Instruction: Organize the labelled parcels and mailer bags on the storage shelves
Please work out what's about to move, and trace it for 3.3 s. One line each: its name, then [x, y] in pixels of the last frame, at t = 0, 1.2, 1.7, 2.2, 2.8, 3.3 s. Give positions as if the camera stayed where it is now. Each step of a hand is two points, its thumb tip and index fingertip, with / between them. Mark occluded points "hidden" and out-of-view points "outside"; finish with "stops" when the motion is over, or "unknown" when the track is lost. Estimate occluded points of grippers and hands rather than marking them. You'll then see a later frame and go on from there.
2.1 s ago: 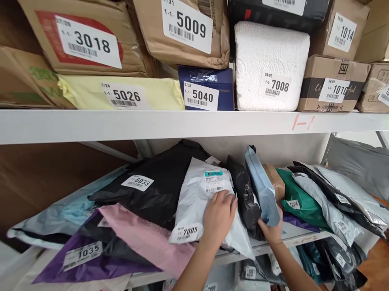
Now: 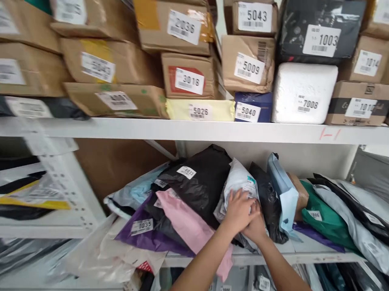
small brown cardboard box: [297, 191] hidden [376, 192] outside [355, 205] [351, 202]
pale grey mailer bag 7005: [239, 188] [247, 193] stops
green mailer bag 1006: [323, 213] [323, 213] [318, 207] [324, 206] [314, 195] [314, 196]
purple mailer bag: [316, 235] hidden [295, 197] [300, 196] [290, 175] [289, 177]
pale grey mailer bag 1008: [353, 225] [353, 225] [353, 225] [353, 225] [353, 225] [321, 208]

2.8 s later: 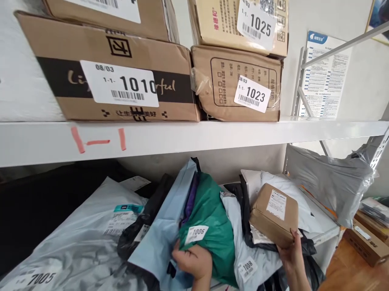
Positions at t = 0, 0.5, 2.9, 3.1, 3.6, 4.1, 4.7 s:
small brown cardboard box: [274, 214] [272, 211] [306, 206] [300, 200] [308, 205] [315, 211] [315, 211]
green mailer bag 1006: [208, 226] [199, 233] stops
pale grey mailer bag 1008: [242, 247] [236, 230] [225, 247] stops
black mailer bag 1013: [244, 212] [244, 212] [228, 205] [229, 204] [232, 207] [228, 207] [235, 219]
flat white mailer bag: [292, 198] [292, 198] [292, 198] [292, 198] [292, 236] [288, 218] [275, 211]
dark grey plastic mailer bag: [301, 259] [301, 259] [301, 259] [301, 259] [268, 234] [255, 218] [271, 248]
left hand: [187, 242]/[184, 242] [243, 251]/[237, 241] [240, 233]/[253, 224] [234, 238]/[237, 206] [253, 223]/[256, 199] [237, 224]/[242, 214] [247, 265]/[252, 248]
right hand: [289, 228]/[288, 227] [291, 224]/[287, 224] [321, 204]/[322, 208] [314, 195]/[315, 195] [322, 197]/[327, 199] [259, 218]/[259, 220] [276, 220]/[265, 215]

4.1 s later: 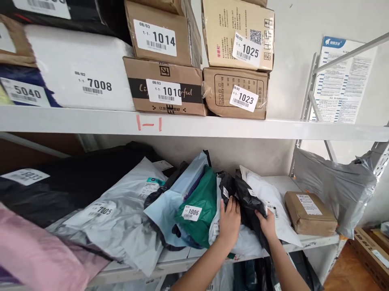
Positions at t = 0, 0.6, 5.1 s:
black mailer bag 1013: [227, 192] [233, 207] hidden
flat white mailer bag: [270, 204] [260, 202] hidden
dark grey plastic mailer bag: [251, 209] [262, 238] hidden
left hand: [233, 209]/[239, 201] [239, 247]/[245, 235] unknown
right hand: [254, 208]/[254, 211] [268, 212]/[261, 207] unknown

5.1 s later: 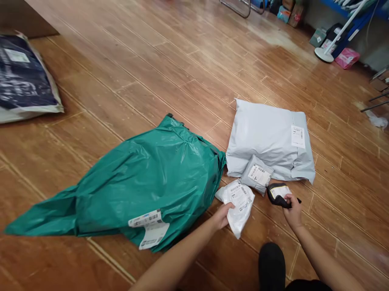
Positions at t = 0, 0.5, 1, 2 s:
small white packet: [237, 204] [234, 210] [233, 211] [245, 209]
small grey packet: [257, 174] [257, 174] [255, 175] [229, 218]
small black packet: [280, 195] [260, 199] [260, 206] [262, 214]
left hand: [236, 210]/[241, 201] [236, 219]/[239, 208] [227, 205]/[223, 197] [229, 213]/[224, 203]
right hand: [282, 204]/[280, 201] [260, 209]/[260, 208] [255, 185]/[260, 166] [256, 203]/[263, 190]

